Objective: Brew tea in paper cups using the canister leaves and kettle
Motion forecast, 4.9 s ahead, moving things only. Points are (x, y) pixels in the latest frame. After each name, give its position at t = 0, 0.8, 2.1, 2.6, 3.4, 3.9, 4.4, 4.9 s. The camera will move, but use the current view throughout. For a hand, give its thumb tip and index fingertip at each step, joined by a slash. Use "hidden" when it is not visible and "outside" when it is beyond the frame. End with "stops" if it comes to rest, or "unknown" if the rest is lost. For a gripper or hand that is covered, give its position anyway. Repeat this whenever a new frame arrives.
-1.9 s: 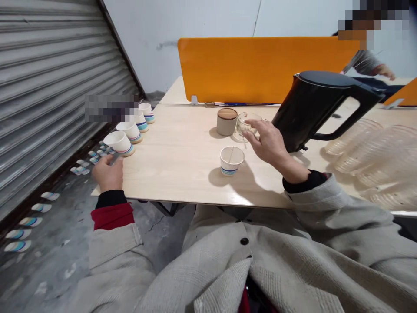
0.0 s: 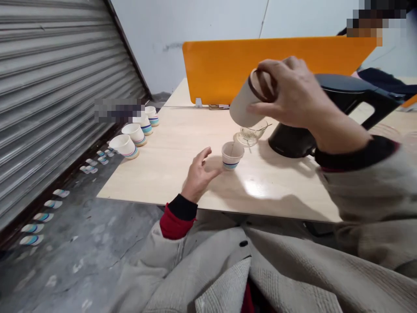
grey ceramic tea canister: (248, 103) (234, 188) (239, 187) (239, 188) (241, 194) (242, 197) (242, 197) (238, 188)
round wooden lid: (264, 85) (236, 182) (269, 175) stops
long gold spoon: (259, 130) (259, 130) (259, 130) (258, 131) (263, 176) (254, 190) (255, 188) (260, 176)
left hand: (223, 170)/(212, 149) (251, 204)/(229, 165) (250, 206)/(231, 170) (249, 208)/(231, 171) (251, 220)/(235, 173) (249, 217)/(236, 175) (250, 220)/(236, 176) (249, 211)/(230, 172)
right hand: (249, 111)/(254, 74) (226, 204)/(224, 169) (260, 178)/(264, 156) (261, 123)/(259, 126) (292, 193)/(284, 198) (268, 203)/(260, 206) (272, 196)/(269, 205) (280, 163)/(278, 168)

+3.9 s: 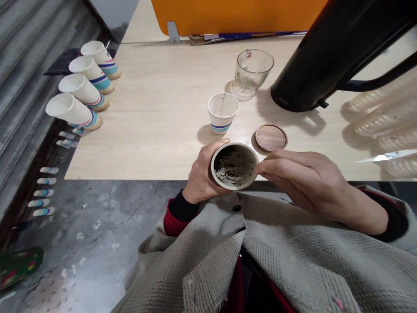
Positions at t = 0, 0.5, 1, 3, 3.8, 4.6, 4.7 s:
grey ceramic tea canister: (234, 167) (234, 166) (229, 156) (227, 157) (227, 161) (220, 166) (222, 171)
round wooden lid: (270, 138) (270, 138) (270, 138) (270, 138) (255, 149) (227, 165) (224, 161)
long gold spoon: (251, 170) (254, 171) (259, 144) (263, 73) (267, 70) stops
left hand: (242, 187)/(226, 143) (242, 189)/(226, 143) (242, 180)/(219, 137) (238, 175)/(218, 136) (244, 180)/(226, 138) (243, 182)/(222, 138) (237, 185)/(210, 138)
right hand: (265, 175)/(256, 180) (273, 168)/(268, 180) (288, 120)/(283, 129) (270, 63)/(273, 56) (238, 170)/(236, 122) (220, 186)/(211, 134) (245, 179)/(236, 123)

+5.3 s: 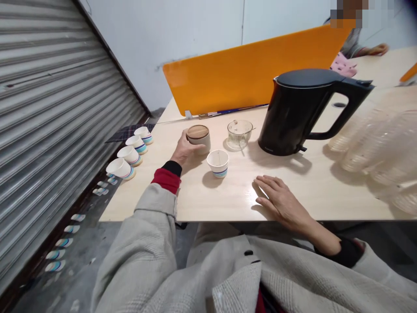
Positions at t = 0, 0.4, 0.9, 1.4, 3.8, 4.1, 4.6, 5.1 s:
grey ceramic tea canister: (199, 143) (212, 141) stops
round wooden lid: (197, 132) (211, 131) stops
black electric kettle: (295, 112) (295, 112) (295, 112) (295, 112) hidden (281, 173) (276, 170) (277, 169)
left hand: (207, 146)/(195, 130) (215, 146)/(210, 127) (210, 148)/(207, 127) (202, 175)/(204, 155) (284, 205)/(268, 168) (282, 206)/(262, 174) (280, 205)/(263, 174) (278, 206)/(262, 173)
right hand: (256, 197)/(250, 184) (256, 199)/(250, 184) (256, 198)/(250, 184) (231, 190)/(226, 177) unknown

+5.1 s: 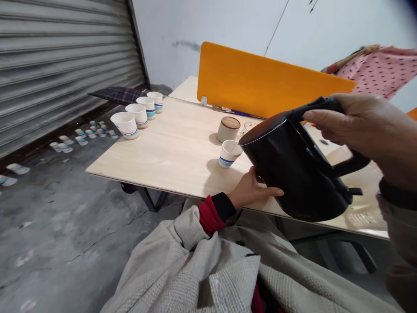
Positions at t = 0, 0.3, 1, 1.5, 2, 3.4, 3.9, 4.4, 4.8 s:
black electric kettle: (295, 165) (295, 164) (294, 164) (300, 166) (294, 164) hidden hidden (305, 124) (305, 124)
left hand: (289, 194)/(272, 169) (289, 193)/(274, 168) (289, 193)/(270, 169) (290, 195)/(270, 170) (288, 192)/(271, 166) (279, 181)/(266, 165) (281, 188)/(273, 175) (233, 164)/(230, 161) (236, 166)/(227, 142)
right hand: (301, 117)/(316, 126) (296, 115)/(309, 123) (310, 117)/(327, 130) (324, 122)/(345, 137) (294, 118)/(314, 125) unknown

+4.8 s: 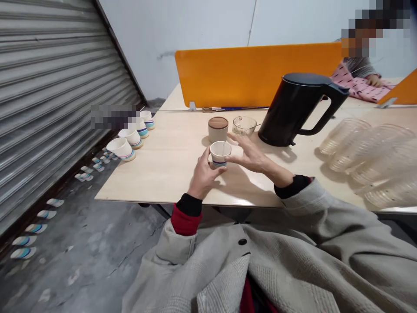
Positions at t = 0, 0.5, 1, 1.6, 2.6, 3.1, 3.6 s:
striped white paper cup: (220, 150) (216, 153) (217, 153) (219, 154) (225, 152) (229, 131) (215, 151)
striped white paper cup: (220, 162) (216, 164) (217, 164) (223, 169) (226, 171) (225, 169) (239, 190)
left hand: (228, 166)/(215, 145) (227, 164)/(218, 152) (230, 163)/(220, 148) (226, 162)/(214, 149) (221, 172)/(223, 169) (221, 177)/(225, 176) (231, 199)/(236, 203)
right hand: (222, 158)/(222, 135) (212, 157)/(210, 142) (216, 157)/(218, 163) (221, 154)/(221, 162) (227, 154)/(223, 161) (232, 125)/(231, 130) (218, 149)/(216, 153)

